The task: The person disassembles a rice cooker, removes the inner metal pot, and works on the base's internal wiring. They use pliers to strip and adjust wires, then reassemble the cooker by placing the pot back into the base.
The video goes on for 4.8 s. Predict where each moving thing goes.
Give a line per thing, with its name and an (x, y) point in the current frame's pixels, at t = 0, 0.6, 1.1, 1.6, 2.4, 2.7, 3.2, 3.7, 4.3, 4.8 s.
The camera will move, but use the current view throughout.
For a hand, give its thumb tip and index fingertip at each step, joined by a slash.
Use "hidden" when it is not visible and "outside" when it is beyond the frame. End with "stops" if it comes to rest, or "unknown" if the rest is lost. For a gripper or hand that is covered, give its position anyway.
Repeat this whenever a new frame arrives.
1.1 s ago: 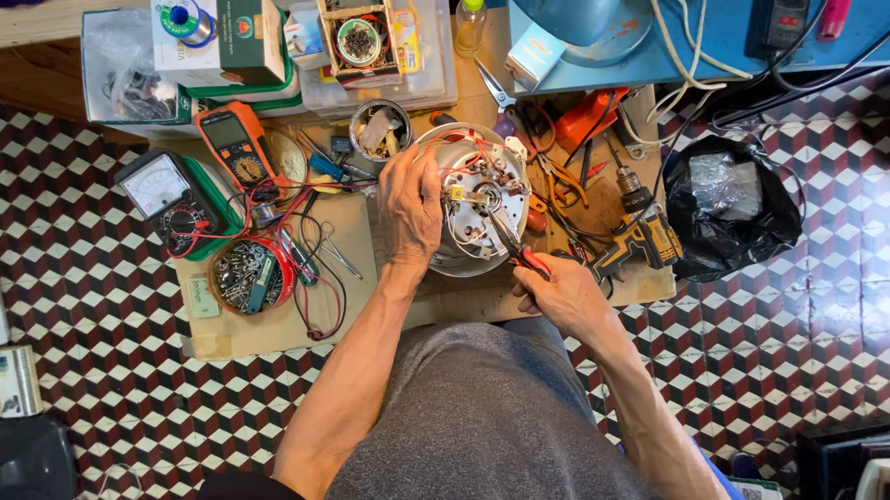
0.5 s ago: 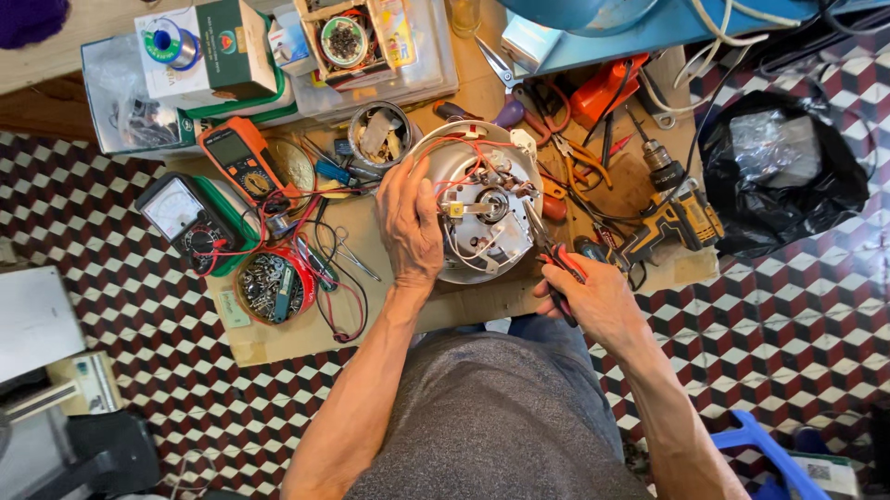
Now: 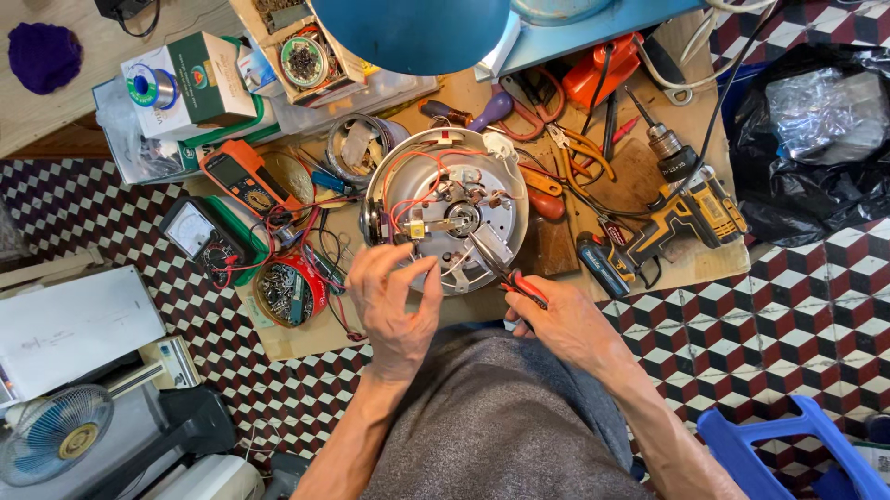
round rice cooker base with exposed wiring: (446, 208) (422, 228) (407, 236) (402, 239) (376, 252) (372, 254) (371, 255) (373, 255) (373, 256) (379, 259)
red and black long-nose pliers: (509, 278) (494, 274) (490, 266) (492, 266) (497, 252) (495, 253) (495, 246) (493, 245) (486, 215) (505, 205)
left hand: (437, 269)/(427, 258) (442, 256)/(431, 250) (429, 261)/(420, 262) (430, 263)/(420, 260) (435, 271)/(383, 266) stops
right hand: (510, 295)/(509, 304) (499, 291)/(506, 302) (501, 286)/(508, 299) (499, 282)/(505, 292) (505, 272)/(510, 278) (504, 272)/(514, 277) (504, 263)/(511, 267) (500, 258)/(524, 272) (491, 228)/(533, 232) (513, 220)/(552, 223)

